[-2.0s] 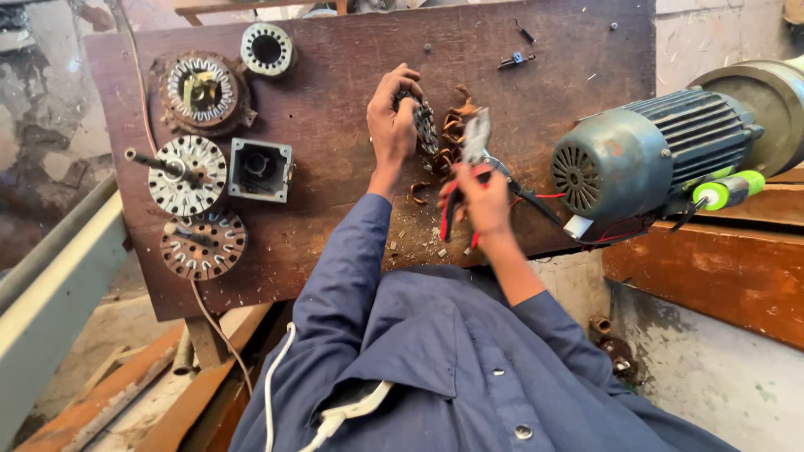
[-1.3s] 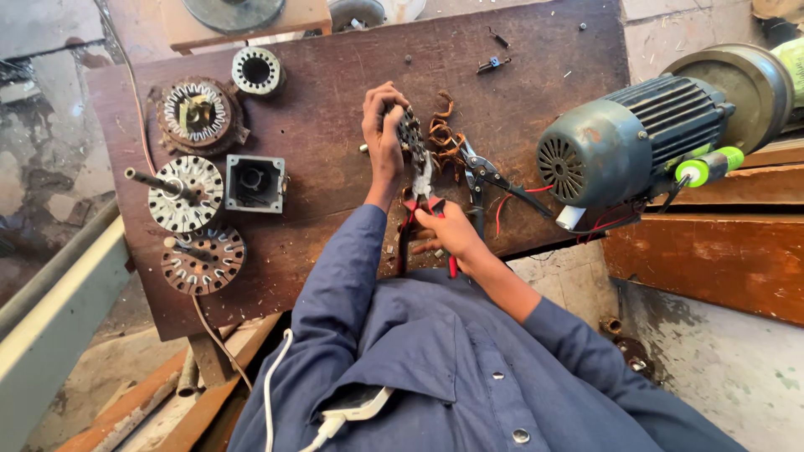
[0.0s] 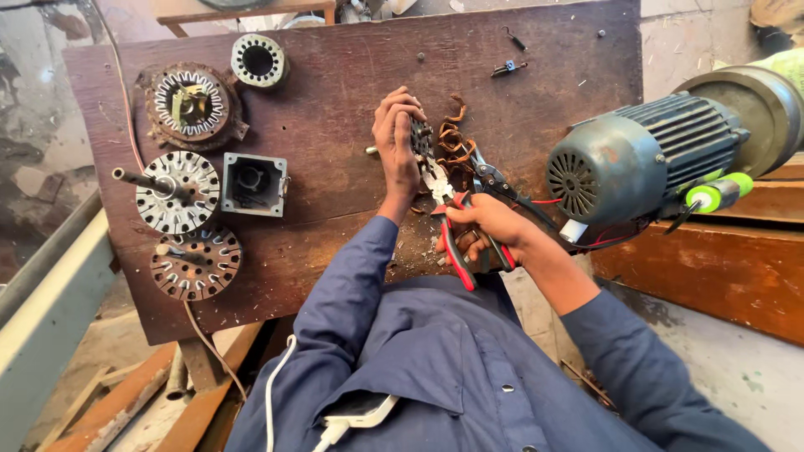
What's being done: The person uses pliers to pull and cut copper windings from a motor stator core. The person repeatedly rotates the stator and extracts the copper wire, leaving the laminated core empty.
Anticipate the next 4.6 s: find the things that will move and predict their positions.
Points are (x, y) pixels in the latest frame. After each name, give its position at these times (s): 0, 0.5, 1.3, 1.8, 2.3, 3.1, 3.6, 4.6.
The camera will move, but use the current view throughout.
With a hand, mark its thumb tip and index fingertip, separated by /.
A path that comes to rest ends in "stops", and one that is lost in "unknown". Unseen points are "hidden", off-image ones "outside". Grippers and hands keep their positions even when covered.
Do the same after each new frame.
slotted metal stator core with shaft: (420, 138) (424, 137) (430, 133) (424, 134) (427, 142) (427, 160) (436, 150) (432, 137)
red and black handled pliers: (455, 213) (452, 216) (481, 200) (462, 221) (445, 222) (452, 237) (447, 227) (442, 226)
left hand: (405, 115)/(422, 122) (413, 112)/(419, 113) (414, 108)/(424, 120) (416, 131)/(404, 135) (421, 156)/(402, 142) (422, 123)/(393, 135) (436, 108)/(430, 105) (427, 102)/(424, 99)
right hand: (443, 215)/(437, 223) (447, 202)/(434, 210) (462, 206)/(465, 203) (456, 220)/(450, 220) (442, 218)/(432, 223) (437, 227)/(437, 234) (439, 215)/(431, 222) (442, 216)/(427, 222)

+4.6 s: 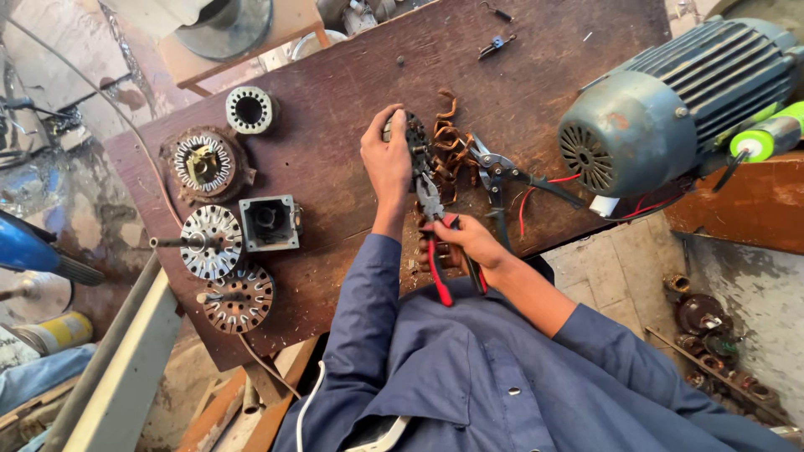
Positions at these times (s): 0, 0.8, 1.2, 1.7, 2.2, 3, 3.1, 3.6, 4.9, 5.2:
slotted metal stator core with shaft: (413, 143) (413, 146) (407, 141) (401, 142) (402, 140) (399, 135) (393, 134) (395, 140) (402, 150) (400, 149)
red and black handled pliers: (440, 229) (482, 182) (456, 210) (442, 220) (441, 211) (439, 208) (439, 199) (462, 204) (454, 210) (455, 215)
left hand: (398, 112)/(398, 107) (392, 109)/(392, 103) (388, 111)/(380, 101) (404, 127)/(382, 133) (400, 134)/(385, 141) (394, 126)/(383, 129) (389, 124)/(382, 130) (392, 134)/(384, 137) (404, 178)/(402, 176) (406, 179)/(405, 176)
right hand: (437, 220)/(425, 228) (464, 202)/(466, 192) (447, 208)/(446, 202) (436, 223)/(434, 217) (434, 208)/(425, 217) (428, 193)/(421, 206) (439, 184)/(424, 194) (440, 210)/(442, 203) (450, 215)/(455, 204) (445, 225)/(453, 220)

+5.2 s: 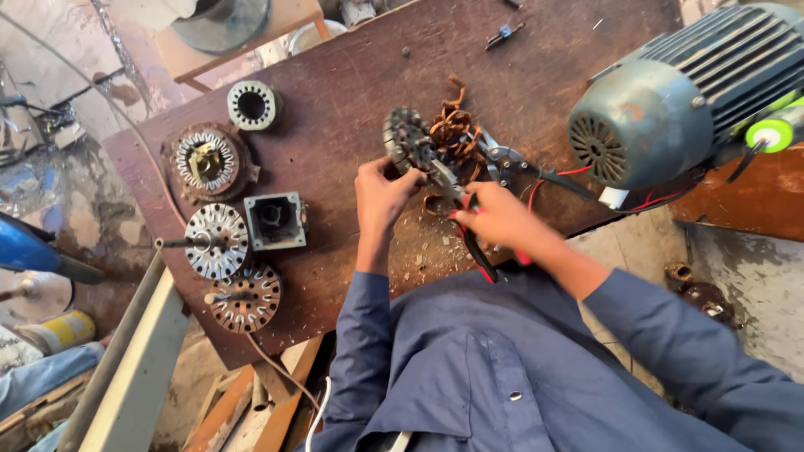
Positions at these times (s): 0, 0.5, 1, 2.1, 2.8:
red and black handled pliers: (465, 207) (460, 221) (451, 228) (458, 217) (447, 219)
left hand: (415, 172)/(413, 169) (411, 165)/(397, 169) (397, 128)/(388, 141) (399, 130)/(390, 131) (398, 116)/(389, 121)
right hand: (455, 217)/(463, 213) (451, 231)/(452, 219) (447, 247)/(441, 249) (461, 213)/(429, 229) (449, 225)/(434, 223)

